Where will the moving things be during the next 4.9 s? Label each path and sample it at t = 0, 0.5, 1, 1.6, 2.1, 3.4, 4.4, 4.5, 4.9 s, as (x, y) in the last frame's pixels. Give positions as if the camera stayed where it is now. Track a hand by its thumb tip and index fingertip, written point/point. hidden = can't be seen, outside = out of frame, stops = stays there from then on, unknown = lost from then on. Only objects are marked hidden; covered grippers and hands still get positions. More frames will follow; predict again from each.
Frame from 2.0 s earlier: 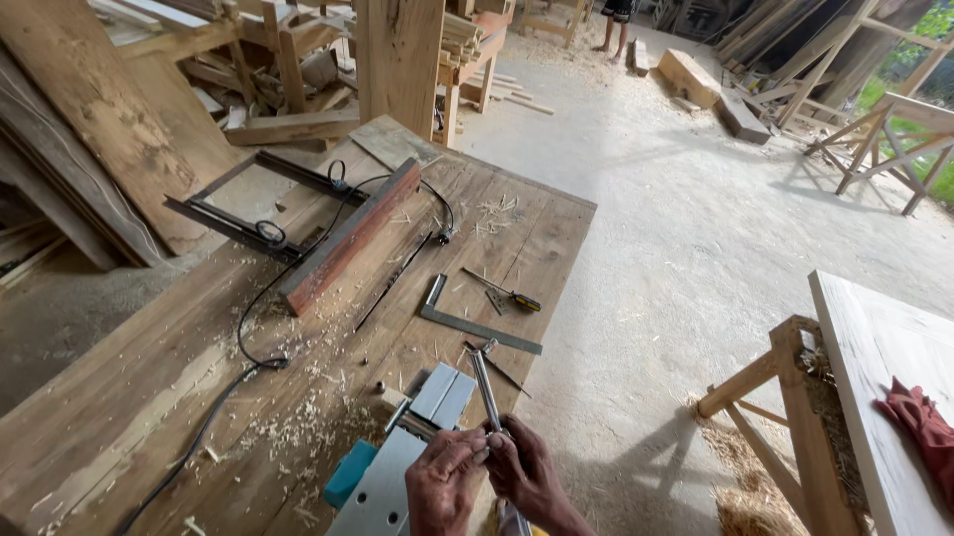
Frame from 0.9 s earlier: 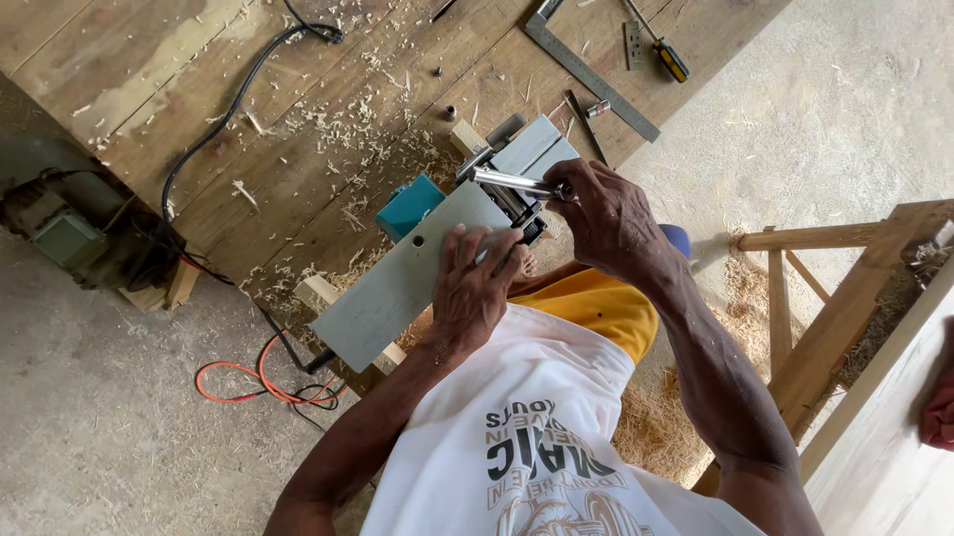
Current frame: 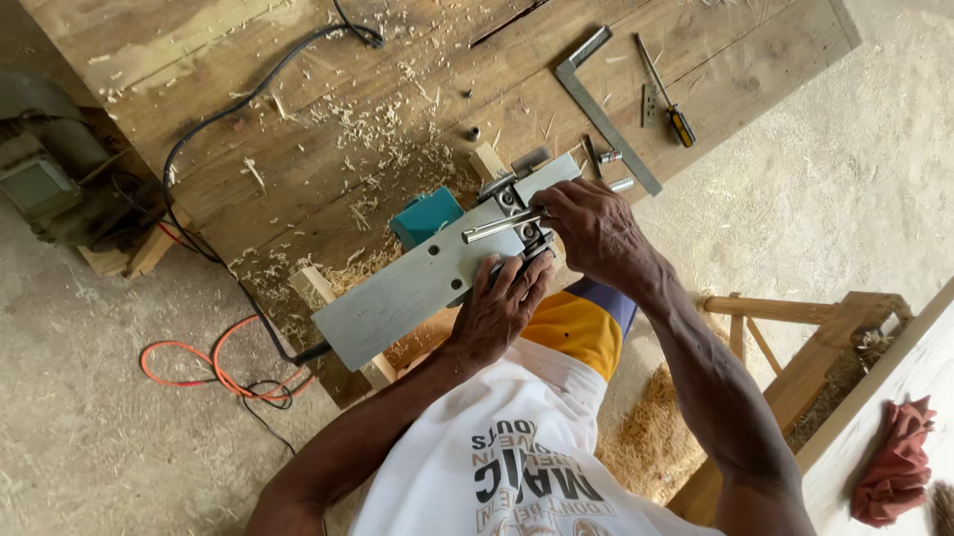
chrome sliding T-handle socket wrench: (543, 211) (532, 210) (534, 210) (527, 205) (532, 190) (527, 202) (548, 201) (542, 195) (518, 192)
left hand: (525, 297)/(545, 264) (527, 293)/(547, 260) (530, 295)/(548, 262) (527, 293)/(541, 259) (486, 243)/(497, 210) (490, 150)/(505, 162) (488, 194)/(486, 183) (481, 198)/(485, 185) (488, 200)/(495, 186)
right hand: (543, 220)/(537, 205) (538, 217)/(522, 201) (556, 218)/(518, 206) (530, 213)/(523, 196) (531, 203)/(528, 182) (518, 216)/(515, 205) (537, 214)/(544, 198) (532, 208)/(535, 190) (511, 205)/(492, 185)

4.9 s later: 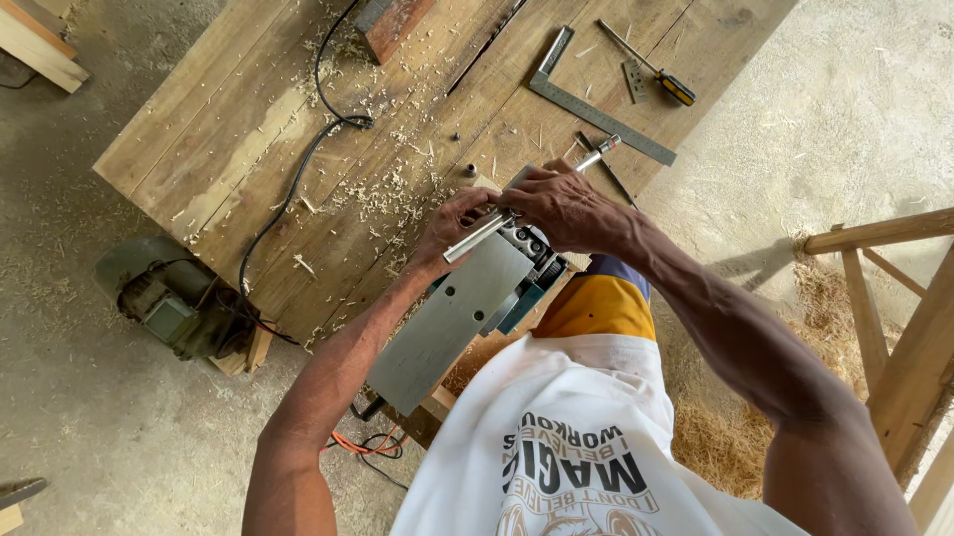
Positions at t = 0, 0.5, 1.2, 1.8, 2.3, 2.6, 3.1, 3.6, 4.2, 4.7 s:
chrome sliding T-handle socket wrench: (519, 208) (517, 210) (514, 204) (527, 200) (525, 213) (525, 209) (553, 235) (544, 232) (564, 216) (564, 218)
left hand: (498, 223)/(502, 208) (501, 220)/(503, 212) (477, 209)/(493, 198) (485, 178)/(514, 184) (491, 184)/(516, 201) (487, 184)/(512, 199) (514, 220)/(513, 201) (518, 217)/(518, 192) (539, 187)/(544, 173) (546, 182)/(541, 188)
right hand: (517, 221)/(493, 210) (532, 221)/(493, 224) (513, 214)/(510, 198) (527, 216)/(510, 204) (515, 226)/(504, 213) (514, 218)/(519, 208) (551, 245)/(546, 234) (548, 240)/(541, 223) (547, 222)/(558, 237) (550, 221)/(556, 229)

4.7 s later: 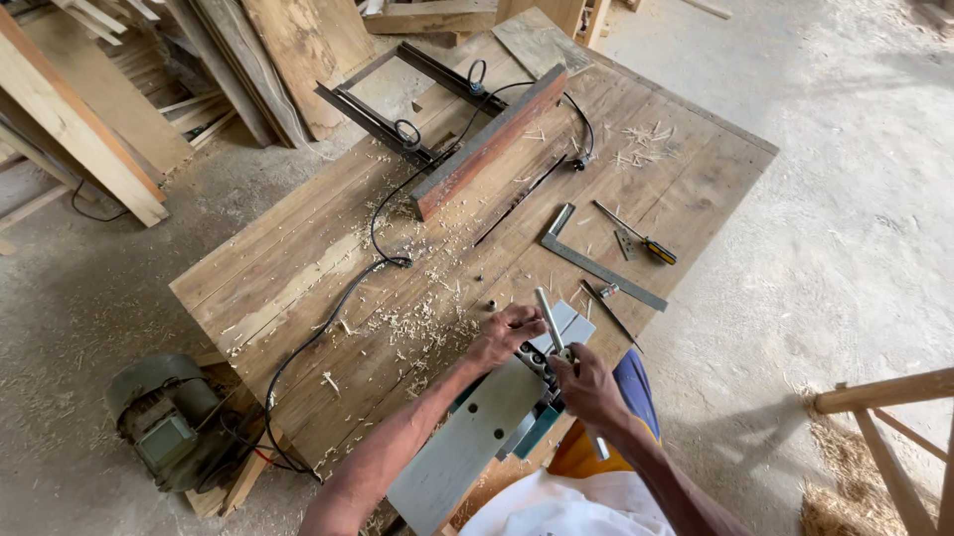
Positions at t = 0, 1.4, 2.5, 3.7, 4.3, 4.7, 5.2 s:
chrome sliding T-handle socket wrench: (565, 357) (554, 363) (556, 355) (567, 374) (559, 347) (532, 336) (533, 337)
left hand: (549, 325)/(544, 331) (522, 377)/(533, 339) (521, 330)/(524, 325) (534, 340)/(525, 336) (517, 357)/(514, 330) (518, 357)/(524, 337) (515, 362)/(522, 324)
right hand: (553, 360)/(559, 367) (550, 376)/(547, 360) (551, 363)/(550, 354) (569, 379)/(558, 373) (553, 356)/(557, 351) (527, 345)/(528, 337) (526, 347)/(515, 324)

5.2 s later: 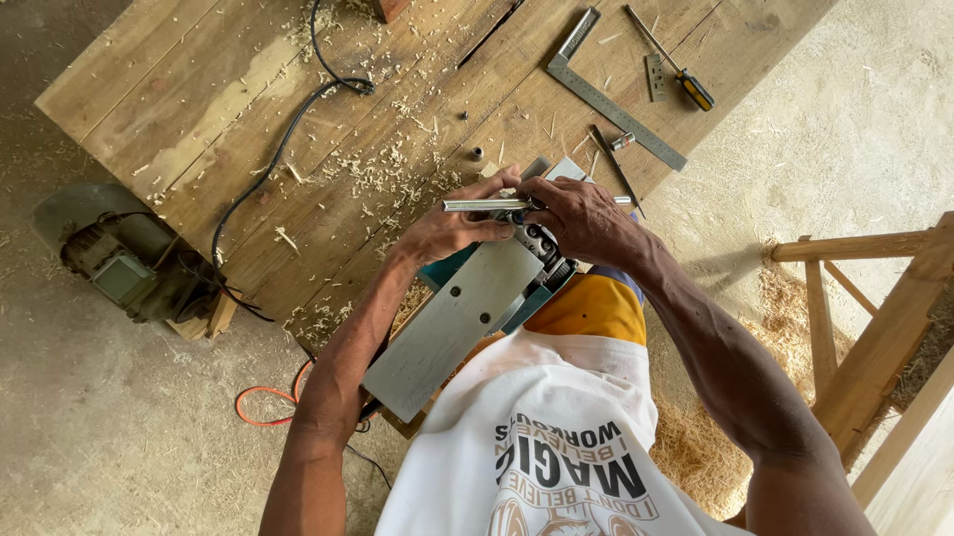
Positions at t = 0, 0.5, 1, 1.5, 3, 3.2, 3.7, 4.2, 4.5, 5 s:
chrome sliding T-handle socket wrench: (534, 204) (534, 205) (534, 209) (554, 204) (551, 229) (552, 225) (553, 229) (556, 233) (554, 224) (567, 233)
left hand: (508, 233)/(519, 183) (506, 211)/(512, 185) (504, 206)/(510, 197) (515, 226)/(520, 198) (512, 209)/(516, 206) (512, 203)/(518, 197) (514, 203)/(516, 202) (517, 199)/(509, 221) (515, 203)/(503, 222) (514, 224)/(521, 203)
right hand: (524, 217)/(512, 185) (525, 219)/(547, 209) (518, 222)/(549, 218) (549, 218)/(554, 207) (534, 237)/(564, 240) (541, 238)/(569, 244) (583, 252)/(590, 282) (582, 263)/(595, 296) (554, 254)/(561, 231) (560, 241)/(563, 226)

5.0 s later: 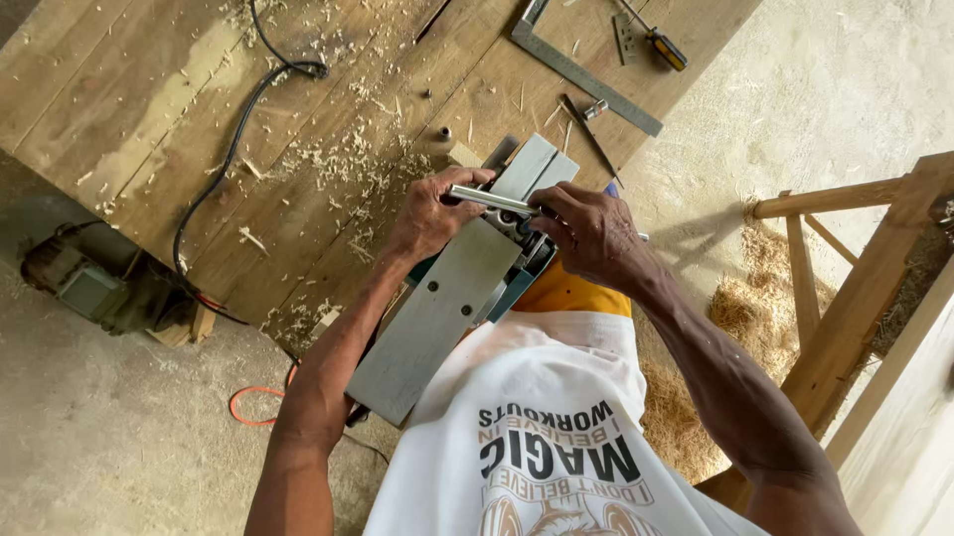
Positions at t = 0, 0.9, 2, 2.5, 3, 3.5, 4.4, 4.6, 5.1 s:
chrome sliding T-handle socket wrench: (540, 213) (546, 218) (545, 223) (542, 216) (511, 182) (510, 182) (513, 190) stops
left hand: (486, 207)/(491, 183) (484, 241)/(486, 224) (481, 216)/(471, 193) (484, 213)/(481, 197) (478, 203)/(478, 188) (481, 204)/(482, 193) (455, 189)/(478, 183) (454, 184)/(479, 180) (454, 179)/(473, 177)
right hand: (533, 222)/(535, 205) (556, 223)/(575, 227) (546, 232)/(582, 249) (530, 236)/(535, 214) (496, 197)/(501, 182) (489, 193)/(498, 185) (544, 200)/(553, 210) (538, 199)/(560, 210) (534, 203)/(556, 215)

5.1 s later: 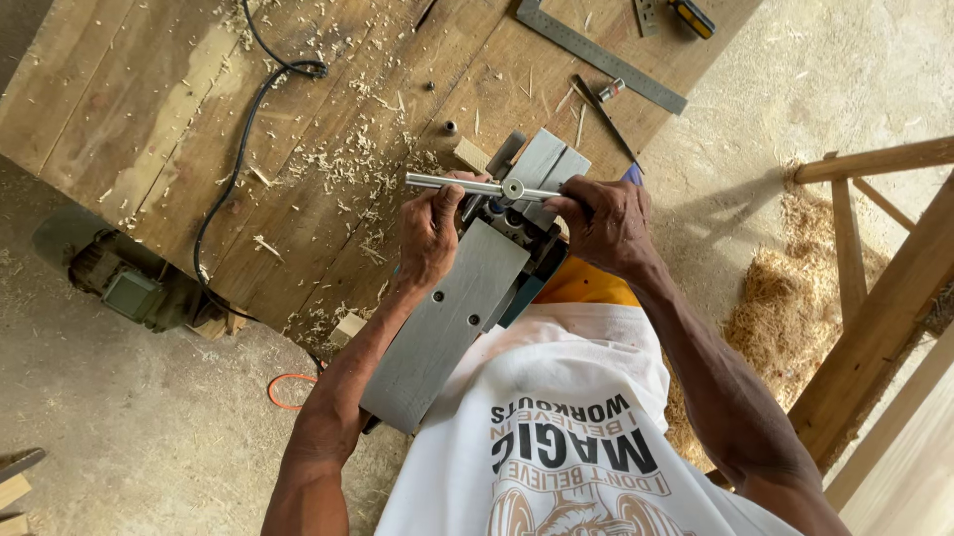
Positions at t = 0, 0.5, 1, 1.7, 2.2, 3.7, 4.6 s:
chrome sliding T-handle socket wrench: (513, 189) (516, 185) (509, 177) (554, 209) (549, 213) (551, 211) (594, 89)
left hand: (455, 184)/(477, 177) (458, 178)/(472, 184) (463, 178)/(475, 158) (489, 202)/(490, 183) (488, 200)/(487, 180) (482, 213)/(493, 199) (531, 289)/(545, 261)
right hand: (542, 201)/(567, 212) (546, 199)/(568, 211) (503, 196)/(504, 169) (544, 230)/(550, 211) (535, 233)/(543, 215) (568, 220)/(576, 217) (604, 122)/(603, 134)

